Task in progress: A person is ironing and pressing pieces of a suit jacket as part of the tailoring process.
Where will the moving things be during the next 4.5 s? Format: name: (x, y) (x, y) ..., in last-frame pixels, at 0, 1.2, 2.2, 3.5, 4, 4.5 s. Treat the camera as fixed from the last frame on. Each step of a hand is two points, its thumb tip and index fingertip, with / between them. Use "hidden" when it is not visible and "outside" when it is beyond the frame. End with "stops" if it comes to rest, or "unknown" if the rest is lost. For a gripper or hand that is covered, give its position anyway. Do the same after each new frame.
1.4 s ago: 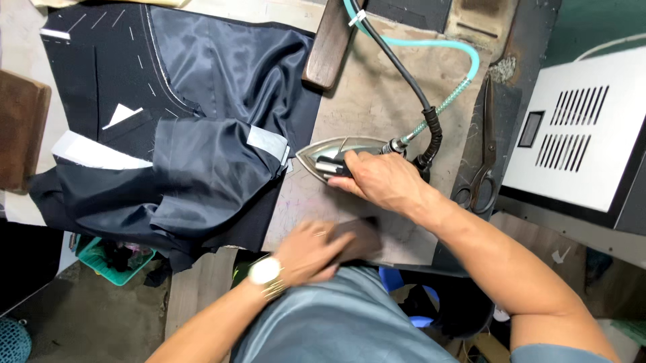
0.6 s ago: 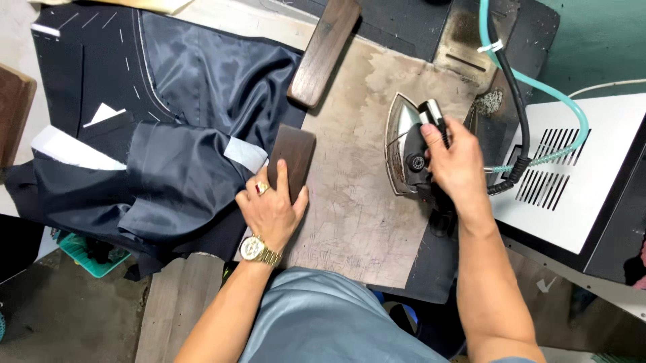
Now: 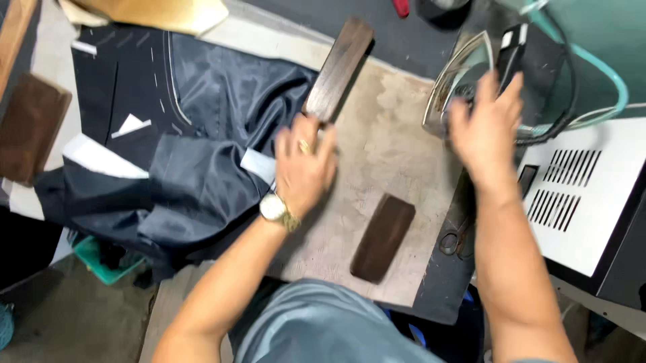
long wooden tailor's clapper: (338, 73) outside stops
navy suit jacket with satin lining: (182, 151) (189, 141) (196, 148) stops
left hand: (340, 160)/(337, 135) (184, 61)/(182, 49) (108, 71)/(98, 69) (306, 135)/(314, 119) (320, 134)/(322, 122) (280, 10)/outside
right hand: (469, 94)/(487, 77) (319, 181)/(328, 171) (306, 194)/(318, 193) (314, 157)/(318, 149) (435, 122)/(453, 116) (455, 123)/(454, 120)

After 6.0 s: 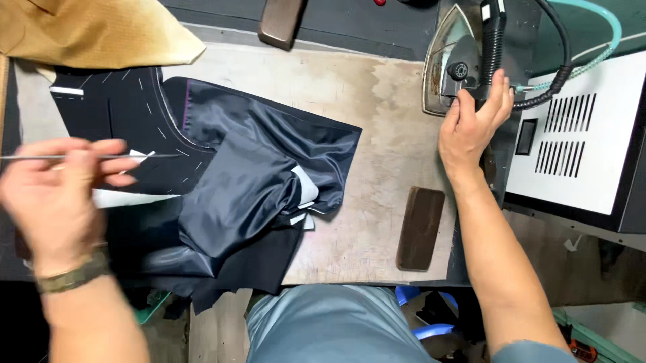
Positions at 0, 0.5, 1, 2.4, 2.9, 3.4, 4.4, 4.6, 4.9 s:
steam iron with black handle: (466, 63) (466, 63) (466, 63) (408, 102) (383, 102) (373, 97) (385, 80) (386, 86) (384, 87)
thin metal awl: (89, 156) (305, 140) (302, 130) (309, 145) (305, 133) (310, 140) (294, 135) (306, 136) (317, 138)
left hand: (98, 138)/(96, 134) (305, 135)/(297, 121) (312, 131)/(319, 119) (320, 137)/(326, 132) (315, 128)/(320, 124) (318, 136)/(324, 129) (296, 134)/(301, 128) (316, 134)/(319, 129) (325, 136)/(329, 131)
right hand: (466, 102)/(461, 96) (350, 161)/(344, 155) (333, 159)/(332, 147) (401, 87)/(412, 94) (381, 108)/(395, 94) (369, 113)/(389, 93) (368, 77)/(397, 70) (374, 85)/(398, 80) (374, 89)/(398, 82)

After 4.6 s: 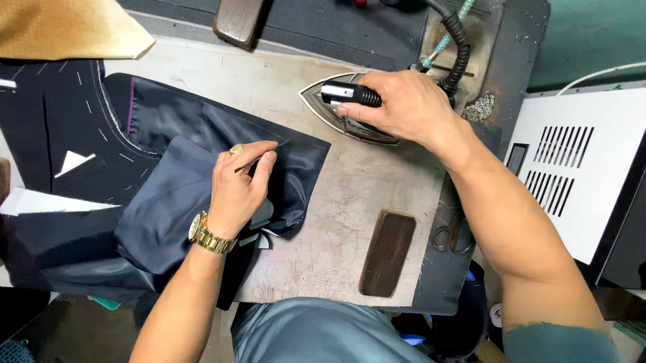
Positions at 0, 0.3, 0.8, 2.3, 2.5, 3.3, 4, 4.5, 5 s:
steam iron with black handle: (355, 107) (354, 106) (359, 118) (305, 111) (296, 109) (295, 109) (459, 71) (463, 78) (463, 78)
thin metal awl: (259, 157) (273, 159) (284, 159) (220, 191) (220, 190) (207, 200) (192, 207) (280, 159) (283, 160)
left hand: (271, 155)/(276, 149) (281, 158)/(287, 151) (291, 155)/(298, 148) (233, 179)/(235, 173) (230, 179)/(233, 174) (217, 189)/(220, 185) (195, 197)/(204, 191) (286, 157)/(291, 150) (290, 156)/(296, 151)
right hand: (340, 106)/(370, 100) (340, 109)/(370, 102) (352, 127)/(368, 109) (281, 134)/(311, 116) (266, 129)/(288, 110) (266, 129)/(285, 104) (466, 43)/(473, 47) (443, 111)/(466, 81) (451, 101)/(473, 67)

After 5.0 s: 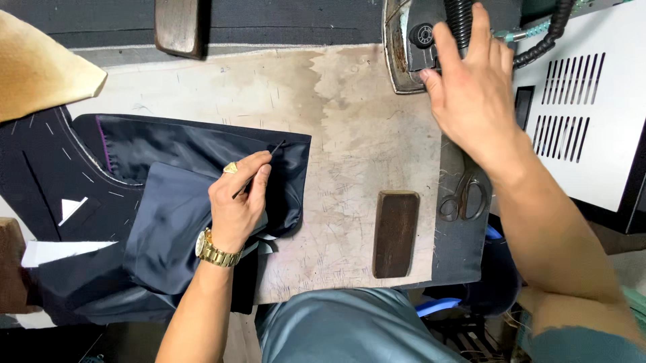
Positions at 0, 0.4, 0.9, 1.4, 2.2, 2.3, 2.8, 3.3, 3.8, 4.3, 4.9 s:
steam iron with black handle: (434, 35) (422, 40) (310, 103) (299, 108) (285, 106) (297, 101) (438, 32) stops
short dark wooden block: (396, 235) (396, 235) (396, 235) (396, 235) (396, 235) (396, 235) (396, 235) (393, 237) (360, 123) (256, 105) (371, 182)
thin metal awl: (257, 170) (251, 170) (251, 172) (242, 193) (220, 201) (219, 203) (221, 199) (209, 198) (174, 234) (159, 236) (150, 171)
left hand: (264, 165)/(270, 158) (260, 165)/(265, 158) (258, 164)/(264, 158) (252, 183)/(256, 174) (228, 193)/(229, 185) (227, 194)/(228, 187) (221, 193)/(230, 187) (217, 187)/(222, 181) (181, 223)/(183, 218) (165, 223)/(168, 218) (159, 161)/(161, 151)
right hand: (426, 67)/(441, 23) (411, 8)/(419, 3) (302, 121)/(309, 94) (285, 145)/(294, 110) (254, 132)/(265, 98) (270, 126)/(283, 92) (429, 8)/outside (371, 219)/(398, 185) (343, 145)/(349, 125) (251, 135)/(244, 116) (355, 192)/(366, 173)

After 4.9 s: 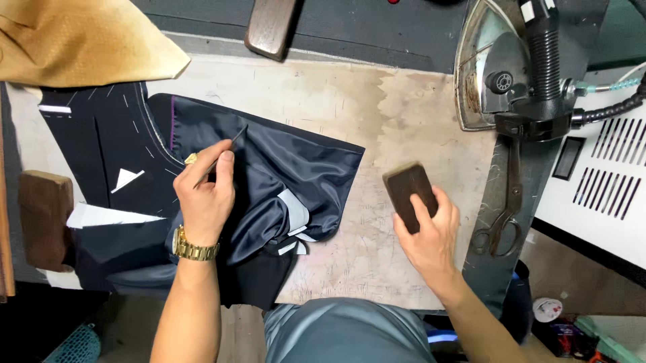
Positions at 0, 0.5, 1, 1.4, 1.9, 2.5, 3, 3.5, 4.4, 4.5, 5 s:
short dark wooden block: (415, 204) (424, 182) (434, 250) (444, 266) stops
navy suit jacket with satin lining: (197, 200) (197, 200) (197, 200) (206, 205) (204, 200) (143, 220) (42, 329) (199, 249) (239, 180) stops
thin metal awl: (219, 159) (220, 159) (209, 28) hidden hidden hidden hidden hidden hidden hidden hidden
left hand: (228, 151)/(233, 142) (223, 152)/(229, 146) (201, 56)/(194, 43) (182, 268)/(181, 259) (197, 290)/(203, 297) (210, 275)/(193, 257) (52, 327)/outside outside (220, 270)/(218, 262) (220, 269)/(219, 258) (185, 259)/(193, 256)
right hand: (397, 211)/(413, 194) (403, 196)/(422, 182) (418, 259)/(433, 244) (338, 241)/(336, 228) (318, 239)/(310, 233) (196, 296)/(166, 293) outside (328, 318)/(328, 341) (284, 256)/(286, 244) (272, 295)/(278, 287) (204, 310)/(205, 294)

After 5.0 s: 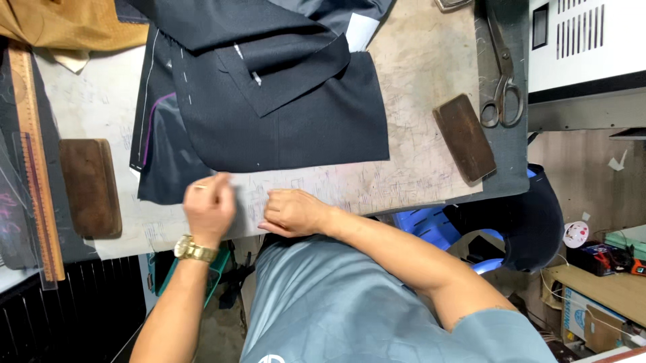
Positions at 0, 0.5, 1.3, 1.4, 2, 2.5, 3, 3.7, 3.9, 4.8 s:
navy suit jacket with satin lining: (262, 89) (257, 97) (257, 92) (262, 96) (273, 93) (275, 87) (268, 70) (270, 55) (271, 73) (273, 89)
left hand: (228, 184)/(235, 179) (229, 167)/(229, 153) (232, 162)/(231, 149) (235, 164)/(234, 151) (248, 153)/(246, 139) (288, 144)/(293, 134) (231, 66)/(241, 65) outside outside (208, 150)/(201, 157)
right hand: (258, 216)/(255, 203) (254, 172)/(249, 163) (327, 129)/(325, 123) (323, 144)/(319, 139) (388, 137)/(387, 130) (332, 127)/(333, 120) (338, 124)/(336, 116) (368, 127)/(366, 124) (392, 130)/(391, 128) (399, 154)/(397, 151)

